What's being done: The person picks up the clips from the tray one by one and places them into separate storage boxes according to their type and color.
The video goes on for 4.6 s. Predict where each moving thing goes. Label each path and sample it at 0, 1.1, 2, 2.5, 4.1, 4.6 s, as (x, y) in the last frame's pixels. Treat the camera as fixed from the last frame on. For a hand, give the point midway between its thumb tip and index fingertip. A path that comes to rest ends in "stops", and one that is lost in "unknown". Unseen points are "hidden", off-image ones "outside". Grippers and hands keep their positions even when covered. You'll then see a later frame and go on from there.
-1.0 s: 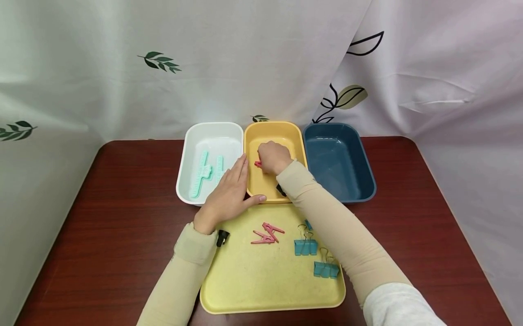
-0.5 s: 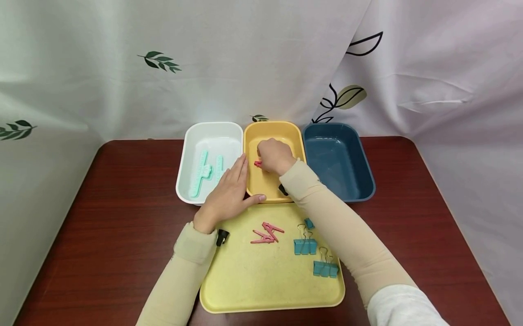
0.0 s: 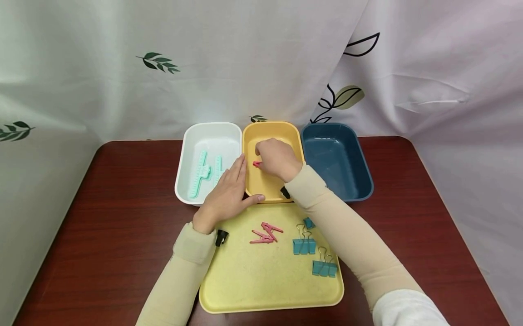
right hand: (254, 160) (258, 176) (259, 194) (257, 208) (265, 231) (263, 231)

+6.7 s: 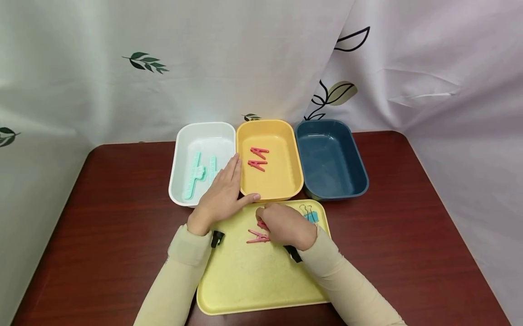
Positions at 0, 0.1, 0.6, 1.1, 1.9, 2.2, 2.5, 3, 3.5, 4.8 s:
red clothespin: (262, 225) (262, 224) (262, 224) (261, 223) (262, 222) (262, 221) (263, 219) (265, 212) (267, 202) (262, 181)
right hand: (261, 230) (262, 231) (263, 231) (263, 230) (264, 228) (265, 228) (265, 225) (265, 217) (266, 206) (259, 185)

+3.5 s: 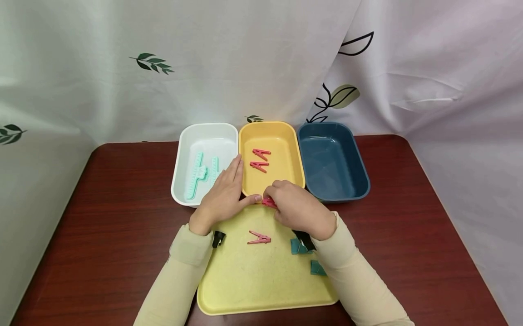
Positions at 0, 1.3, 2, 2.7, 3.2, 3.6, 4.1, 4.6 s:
red clothespin: (269, 203) (264, 182) (262, 175) (260, 172) (259, 170) (257, 169) (255, 171) (253, 173)
right hand: (268, 207) (262, 186) (259, 179) (257, 175) (256, 173) stops

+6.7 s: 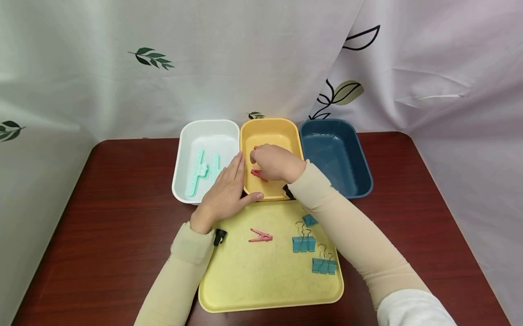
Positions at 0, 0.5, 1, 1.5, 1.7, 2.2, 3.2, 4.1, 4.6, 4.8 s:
right hand: (250, 169) (253, 173) (255, 183) (254, 194) (255, 199) (253, 214) (254, 240) stops

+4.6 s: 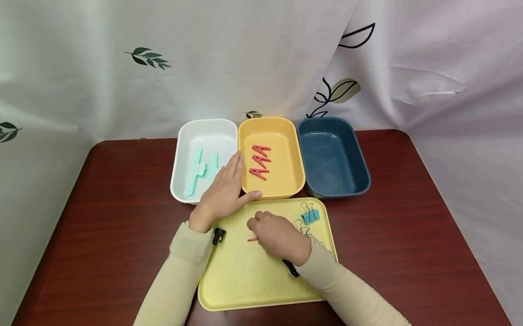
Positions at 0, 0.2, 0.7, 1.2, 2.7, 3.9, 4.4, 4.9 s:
red clothespin: (254, 238) (255, 239) (255, 238) (255, 237) (262, 225) (265, 207) (265, 197) (264, 192)
right hand: (250, 236) (251, 236) (252, 237) (251, 236) (255, 223) (257, 207) (260, 198) (258, 193)

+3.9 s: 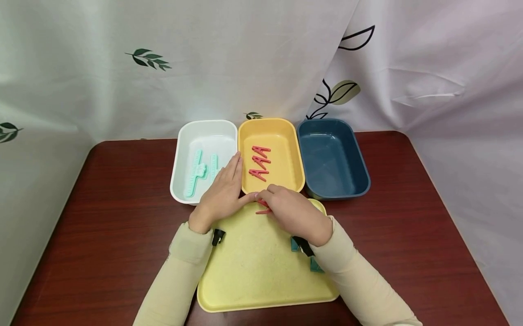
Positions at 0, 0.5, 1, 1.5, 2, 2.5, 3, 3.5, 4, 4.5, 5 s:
red clothespin: (265, 208) (265, 199) (264, 193) (263, 189) (263, 185) stops
right hand: (257, 208) (260, 199) (258, 194) (257, 190) (256, 184) stops

